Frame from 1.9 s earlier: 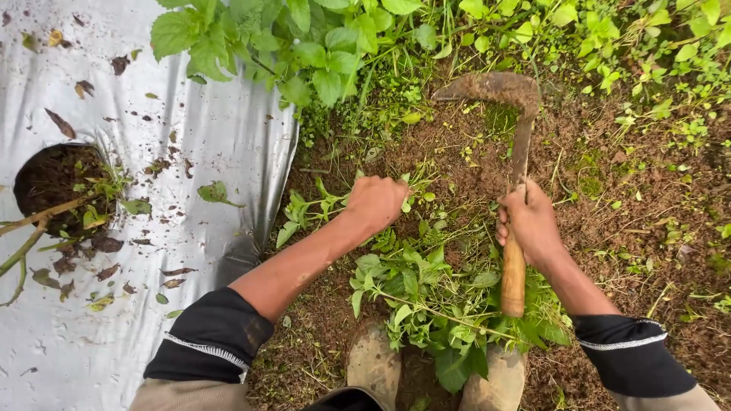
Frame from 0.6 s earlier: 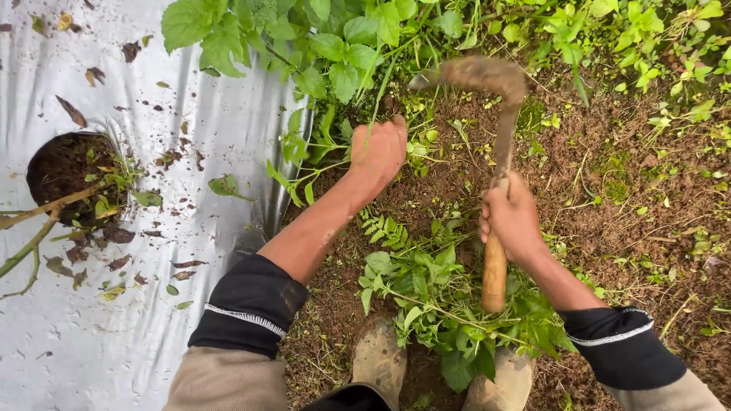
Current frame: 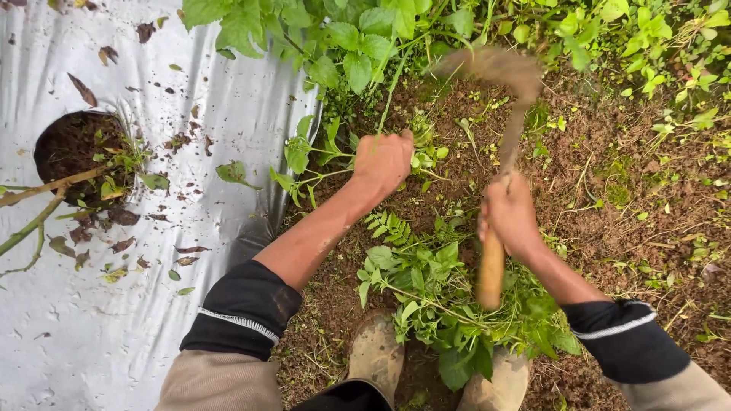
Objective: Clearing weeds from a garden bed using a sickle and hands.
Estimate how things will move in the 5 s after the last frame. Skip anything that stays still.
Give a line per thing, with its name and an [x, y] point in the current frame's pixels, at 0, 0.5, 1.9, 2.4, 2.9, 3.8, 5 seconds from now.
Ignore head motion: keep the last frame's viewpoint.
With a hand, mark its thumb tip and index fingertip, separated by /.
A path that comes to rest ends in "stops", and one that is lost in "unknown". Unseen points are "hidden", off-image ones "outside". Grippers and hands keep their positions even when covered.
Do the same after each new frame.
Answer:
sickle with wooden handle: [509, 146] [502, 188] [574, 243] [518, 250] [613, 241] [706, 275] [582, 203]
pile of cut green weeds: [457, 297] [457, 297] [468, 292] [461, 291] [472, 292] [473, 215] [459, 188]
handful of leafy weed sprigs: [331, 169] [314, 192] [356, 234] [351, 241] [362, 264] hidden hidden
left hand: [398, 149]/[401, 141] [375, 179]/[381, 167] [444, 240]/[432, 184] [457, 249]/[443, 207] [484, 322]/[463, 230] [485, 220]/[509, 166] [529, 284]/[539, 257]
right hand: [493, 185]/[485, 182] [510, 232]/[502, 227] [602, 296]/[609, 304] [544, 294]/[535, 270] [634, 301]/[640, 314] [678, 301]/[680, 293] [570, 233]/[562, 233]

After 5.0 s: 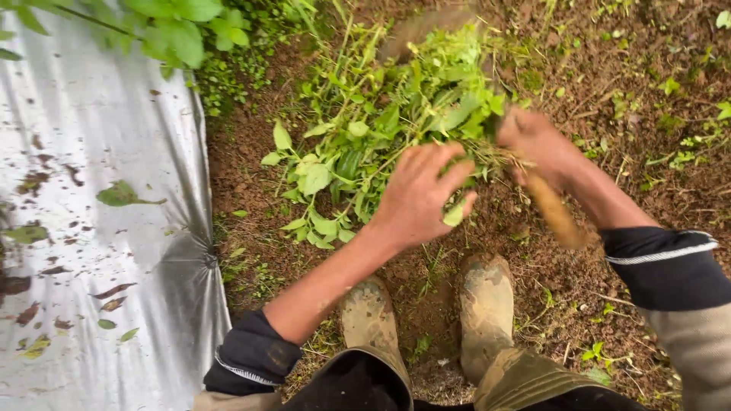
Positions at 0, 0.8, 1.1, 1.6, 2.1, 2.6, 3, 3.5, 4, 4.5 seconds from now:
sickle with wooden handle: [498, 97] outside outside outside [589, 16] [602, 12] [581, 17] [582, 36] outside outside
pile of cut green weeds: [388, 131] [413, 163] [419, 157] stops
left hand: [473, 196]/[475, 165] [407, 160]/[390, 88] [424, 94]/[410, 32] [522, 17]/outside outside outside outside outside outside [407, 3]/outside
right hand: [498, 131]/[492, 135] [669, 17]/[674, 7] outside [590, 34]/[594, 30] [561, 72]/[561, 69] [574, 66]/[572, 64] [561, 64]/[558, 63] [569, 84]/[565, 84] outside [548, 18]/[547, 18]

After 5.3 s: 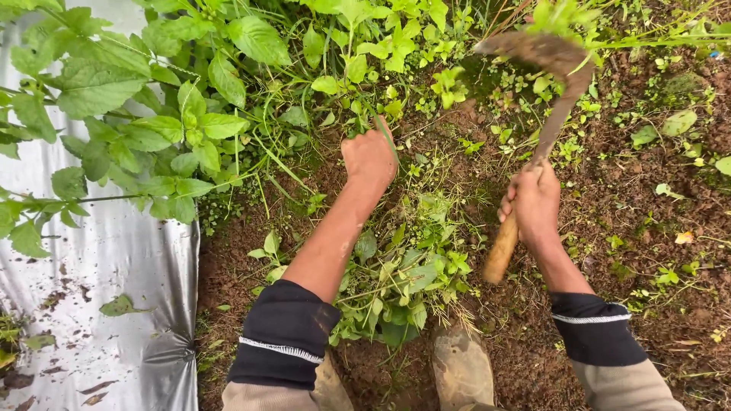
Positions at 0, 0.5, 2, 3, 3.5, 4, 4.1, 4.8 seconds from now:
sickle with wooden handle: [551, 131] [513, 157] [543, 133] [477, 178] [487, 159] [467, 174] [472, 168] [514, 188]
left hand: [381, 150]/[375, 157] [390, 151]/[375, 160] [382, 132]/[372, 133] [389, 154]/[377, 150] [393, 196]/[375, 198] [370, 209]/[356, 173] [376, 215]/[362, 183] [402, 223]/[388, 191]
right hand: [518, 174]/[519, 171] [502, 199]/[498, 197] [508, 180]/[506, 176] [483, 222]/[474, 221] [491, 200]/[482, 197] [476, 214]/[469, 210] [474, 207]/[469, 203] [520, 231]/[510, 229]

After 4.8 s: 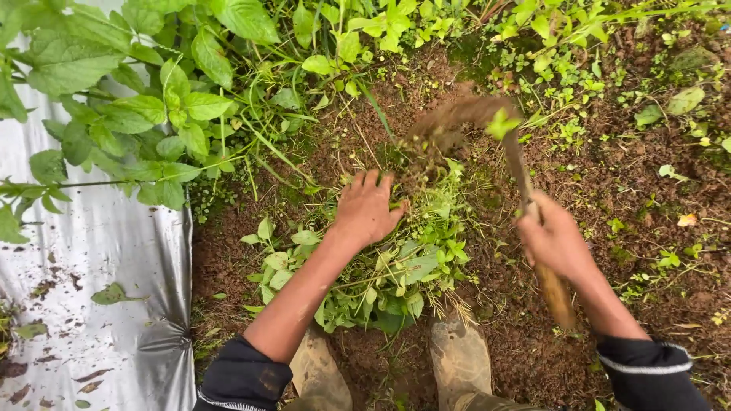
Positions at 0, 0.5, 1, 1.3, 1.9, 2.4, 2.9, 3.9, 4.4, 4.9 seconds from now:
sickle with wooden handle: [520, 174] [488, 211] [636, 167] [651, 135] [670, 114] [589, 125] [639, 116] [643, 123] [572, 139] [562, 151]
left hand: [403, 210]/[389, 177] [420, 212]/[408, 165] [525, 163]/[529, 139] [541, 117]/[580, 89] [521, 62]/[514, 48] [507, 70]/[492, 74] [495, 76]/[493, 78] [490, 73]/[489, 76] [493, 85]/[488, 89] [453, 122]/[443, 103]
right hand: [525, 218]/[515, 216] [501, 259]/[493, 238] [598, 209]/[597, 204] [598, 170]/[604, 168] [601, 139]/[605, 133] [554, 160]/[548, 157] [578, 156]/[582, 144] [577, 158]/[575, 154] [548, 178]/[541, 171] [539, 188]/[532, 182]

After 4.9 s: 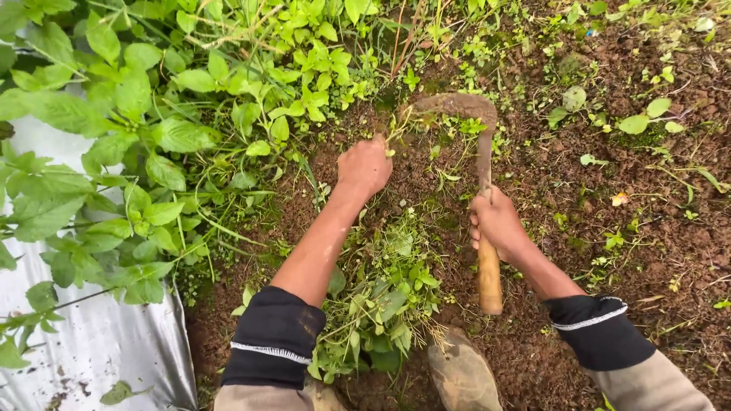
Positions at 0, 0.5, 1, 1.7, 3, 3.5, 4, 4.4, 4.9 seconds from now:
sickle with wooden handle: [484, 166] [505, 202] [509, 150] [528, 198] [537, 222] [537, 210] [521, 190] [511, 192] [507, 213]
left hand: [388, 163]/[378, 148] [388, 184]/[382, 154] [426, 211]/[428, 175] [430, 212]/[427, 179] [429, 212]/[427, 178] [428, 213]/[427, 178] [432, 213]/[428, 180] [432, 209]/[414, 190] [439, 195]/[440, 168]
right hand: [475, 203]/[469, 198] [501, 247]/[495, 244] [498, 175]/[490, 177] [505, 231]/[498, 231] [518, 259]/[511, 256] [515, 242]/[509, 237] [499, 217]/[492, 215] [496, 225]/[489, 222] [495, 248]/[491, 240]

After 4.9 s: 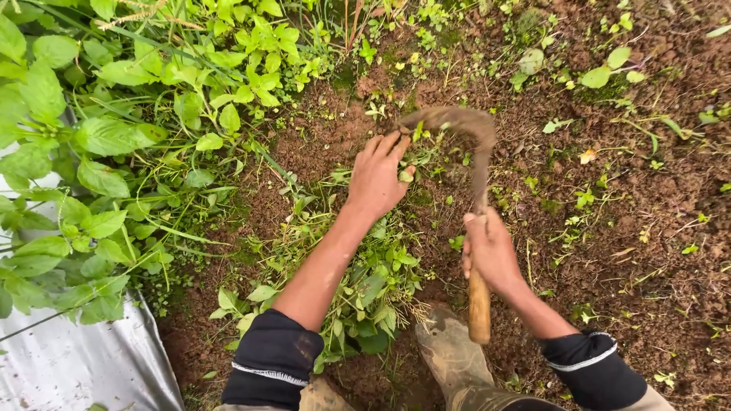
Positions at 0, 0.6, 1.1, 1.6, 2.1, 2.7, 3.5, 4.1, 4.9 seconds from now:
sickle with wooden handle: [481, 183] [481, 182] [453, 213] [462, 149] [459, 74] [440, 65] [451, 61] [419, 125] [437, 90]
grass clump with long reddish stems: [352, 21] [352, 21] [352, 21] [352, 21] [352, 21] [326, 139] [332, 148] [328, 158] [335, 143]
left hand: [410, 172]/[408, 144] [390, 203]/[387, 170] [367, 209]/[358, 178] [383, 206]/[365, 174] [245, 159]/[229, 105] [243, 183]/[231, 140] [250, 185]/[237, 145] [250, 187]/[239, 147] [331, 182]/[325, 160]
right hand: [471, 220]/[467, 212] [479, 215]/[473, 220] [476, 249]/[468, 250] [462, 188]/[463, 193] [438, 111]/[433, 108] [428, 112]/[422, 110] [435, 102]/[428, 103] [425, 158]/[421, 164] [423, 132]/[416, 135]

